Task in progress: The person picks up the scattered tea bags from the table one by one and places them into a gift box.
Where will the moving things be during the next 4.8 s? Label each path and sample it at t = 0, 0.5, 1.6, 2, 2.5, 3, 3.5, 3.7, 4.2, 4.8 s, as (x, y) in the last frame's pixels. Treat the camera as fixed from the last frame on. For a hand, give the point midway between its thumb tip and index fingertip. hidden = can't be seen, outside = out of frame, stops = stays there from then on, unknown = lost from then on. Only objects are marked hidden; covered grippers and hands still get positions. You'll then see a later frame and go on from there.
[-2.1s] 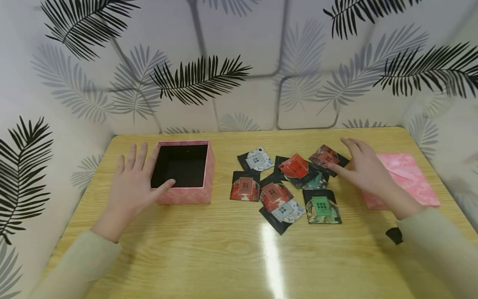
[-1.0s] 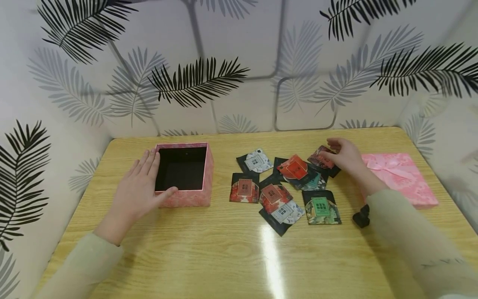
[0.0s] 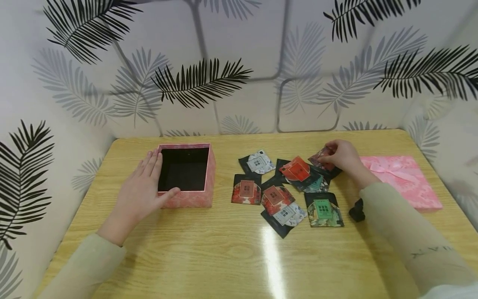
maroon and black tea bag: (326, 162) (327, 158) (302, 138) (277, 137) (250, 134) (222, 139) (202, 147) (196, 153) (187, 169) (187, 174)
right hand: (317, 151) (320, 146) (296, 124) (275, 122) (251, 118) (227, 123) (210, 132) (205, 137) (197, 151) (193, 158)

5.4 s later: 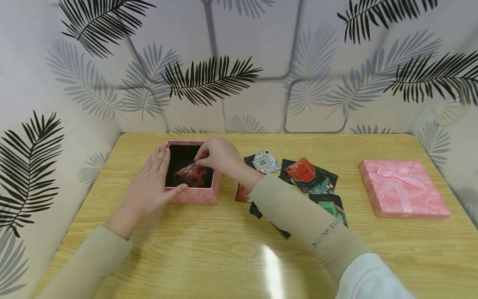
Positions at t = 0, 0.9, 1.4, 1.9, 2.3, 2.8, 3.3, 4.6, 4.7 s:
right hand: (201, 161) (209, 149) (228, 142) (251, 137) (264, 139) (267, 146) (265, 152) (267, 150) (268, 147)

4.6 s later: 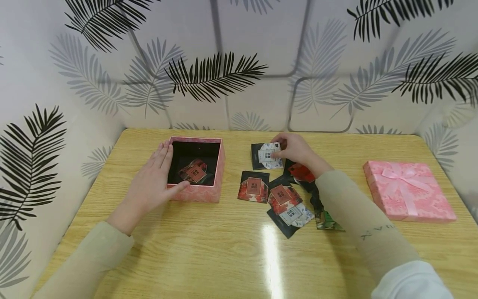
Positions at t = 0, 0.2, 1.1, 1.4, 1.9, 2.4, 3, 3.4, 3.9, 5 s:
white and black tea bag: (267, 156) (267, 154) (260, 138) (256, 132) (237, 130) (215, 133) (201, 145) (197, 156) (199, 164) (197, 174)
right hand: (270, 149) (272, 146) (268, 129) (262, 124) (246, 120) (226, 122) (214, 134) (209, 144) (204, 152) (202, 162)

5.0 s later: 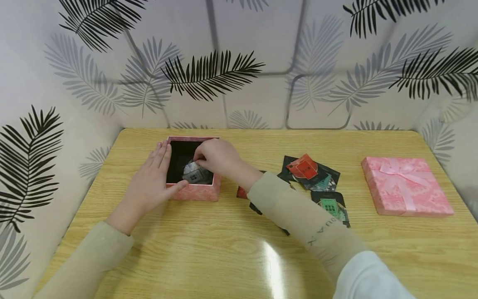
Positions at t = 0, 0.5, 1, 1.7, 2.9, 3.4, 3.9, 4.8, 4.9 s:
red and black tea bag: (241, 193) (241, 193) (241, 193) (241, 193) (241, 193) (253, 183) (252, 177) (252, 148) (250, 143)
right hand: (201, 161) (202, 153) (212, 145) (231, 145) (252, 170) (252, 176) (252, 172) (255, 139) (254, 136)

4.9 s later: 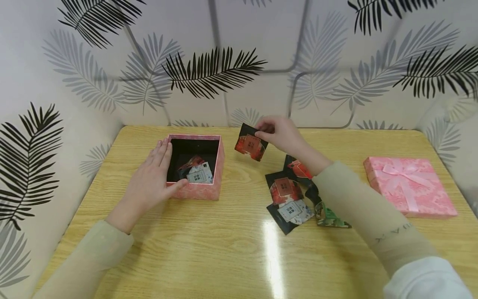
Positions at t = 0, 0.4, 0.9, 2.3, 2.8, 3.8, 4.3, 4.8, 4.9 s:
red and black tea bag: (252, 142) (243, 126) (223, 127) (196, 170) (197, 172) stops
right hand: (256, 134) (248, 120) (231, 120) (201, 159) (201, 163) (201, 158) (215, 150) (247, 141) (253, 140)

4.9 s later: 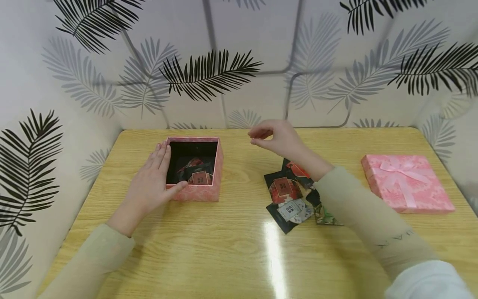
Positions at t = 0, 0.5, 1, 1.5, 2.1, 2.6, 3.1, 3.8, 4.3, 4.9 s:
bright red and black tea bag: (299, 171) (299, 171) (299, 171) (299, 171) (299, 171) (305, 167) (306, 166) (296, 142) (270, 135) (235, 130)
right hand: (251, 140) (278, 139) (299, 141) (307, 145) (304, 151) (301, 153) (301, 149) (298, 129) (275, 119) (243, 112)

